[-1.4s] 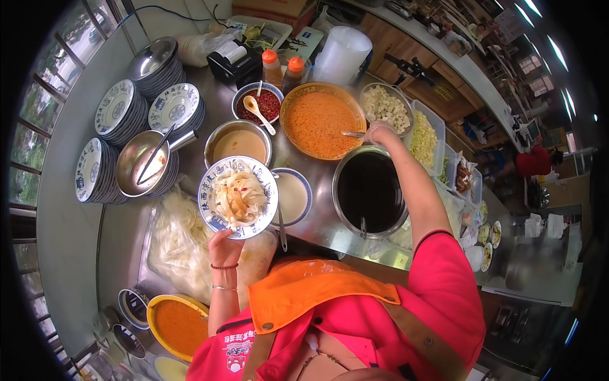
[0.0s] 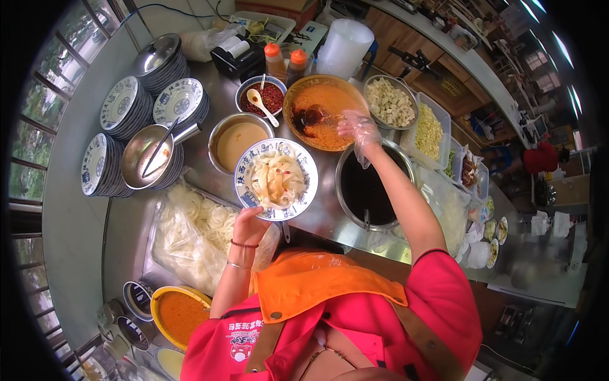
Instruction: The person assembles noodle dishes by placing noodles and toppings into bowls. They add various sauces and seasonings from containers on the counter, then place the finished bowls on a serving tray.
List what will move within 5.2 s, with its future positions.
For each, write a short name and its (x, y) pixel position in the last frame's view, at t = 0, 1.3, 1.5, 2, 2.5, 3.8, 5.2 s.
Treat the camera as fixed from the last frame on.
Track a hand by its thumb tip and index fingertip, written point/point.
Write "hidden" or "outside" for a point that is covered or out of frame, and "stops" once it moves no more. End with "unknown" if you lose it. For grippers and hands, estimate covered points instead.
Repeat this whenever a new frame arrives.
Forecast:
blue-and-white bowl of noodles: (276, 179) (299, 151) (297, 155) (295, 166) (357, 181) (423, 204) (470, 289)
metal chili oil ladle: (325, 118) (327, 129) (333, 117) (336, 130) hidden hidden hidden
handful of shredded cucumber: hidden hidden hidden hidden hidden (461, 158) (493, 302)
left hand: (259, 209)/(266, 191) (282, 175)/(290, 156) (281, 181)/(287, 160) (275, 196)/(278, 171) (345, 215)/(337, 185) (414, 227)/(412, 205) (461, 289)/(464, 285)
right hand: (348, 113)/(343, 113) (366, 152)/(356, 142) (386, 126)/(373, 123) (343, 134)/(341, 136) (448, 168)/(453, 163) (464, 155)/(463, 148) (481, 306)/(492, 299)

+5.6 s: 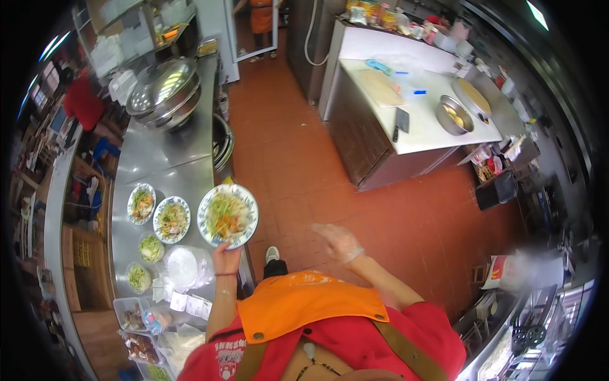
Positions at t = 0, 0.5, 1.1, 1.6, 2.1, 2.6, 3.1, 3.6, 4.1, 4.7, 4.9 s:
blue-and-white bowl of noodles: (227, 216) (194, 165) (185, 166) hidden hidden hidden hidden hidden hidden hidden hidden
handful of shredded cucumber: (225, 209) (206, 169) (185, 168) hidden hidden hidden hidden hidden hidden hidden hidden
left hand: (229, 243)/(225, 225) (215, 191)/(212, 182) (189, 181)/(189, 175) (325, 212)/(329, 212) (405, 317)/(404, 319) (423, 357)/(420, 358) outside outside outside outside outside
right hand: (327, 243)/(317, 230) (339, 238)/(337, 236) (338, 271)/(340, 273) (325, 345)/(326, 341) (322, 361)/(323, 362) outside outside outside outside outside outside

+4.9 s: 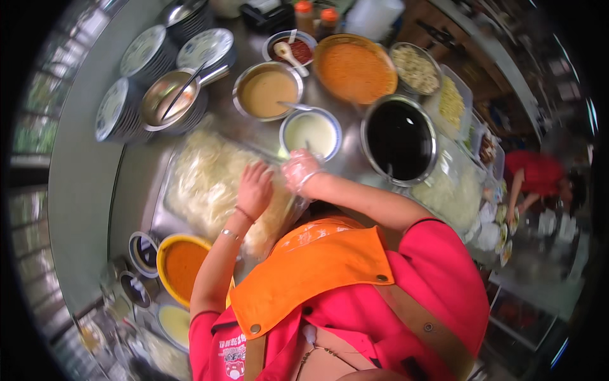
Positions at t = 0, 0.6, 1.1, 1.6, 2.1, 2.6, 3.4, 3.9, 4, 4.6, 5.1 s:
clear plastic noodle cover sheet: (224, 190) (244, 186) (236, 186) (259, 166) stops
stack of paper bowls in a plastic sleeve: (226, 4) (226, 4) (226, 4) (226, 4) (226, 4) (226, 4) (226, 4) (221, 4) (220, 3) outside outside
left hand: (270, 184)/(270, 170) (240, 149)/(235, 135) (253, 149)/(252, 143) (244, 143)/(242, 129) (263, 183)/(257, 170) (281, 158)/(277, 157) (247, 28)/(243, 16) (240, 2)/(238, 3) outside outside outside
right hand: (290, 181)/(291, 171) (286, 188)/(288, 179) (347, 206)/(345, 207) (490, 254)/(493, 252) (492, 243)/(493, 240) (495, 216)/(493, 213) (463, 186)/(462, 187) (449, 192)/(448, 200) (444, 190)/(444, 197) (435, 198)/(434, 204) (432, 202)/(432, 207)

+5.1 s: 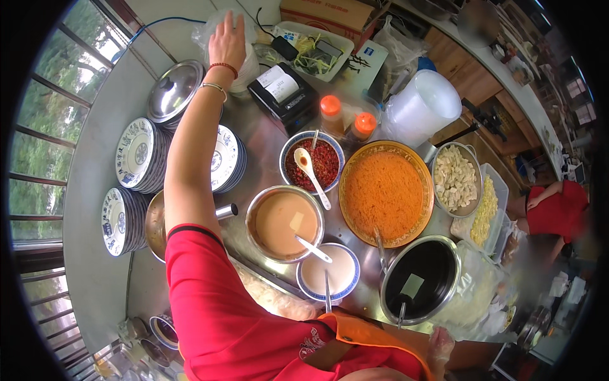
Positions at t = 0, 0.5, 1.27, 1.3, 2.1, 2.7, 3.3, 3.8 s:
printed paper order ticket: (278, 84) (280, 75) (460, 239) (465, 246) (464, 331) (509, 316) (496, 290) (494, 288)
left hand: (243, 40)/(239, 21) (283, 84)/(272, 85) (451, 226)/(457, 221) (457, 233)/(463, 227) (462, 326)/(468, 325) (509, 314)/(515, 312) (488, 298)/(498, 289) (465, 316)/(473, 301)
right hand: (437, 329)/(436, 332) (432, 335)/(430, 336) (430, 339)/(428, 338) (431, 340)/(429, 338) (447, 342)/(442, 340) (452, 351)/(448, 350) (461, 353)/(459, 352) (462, 347)/(460, 347)

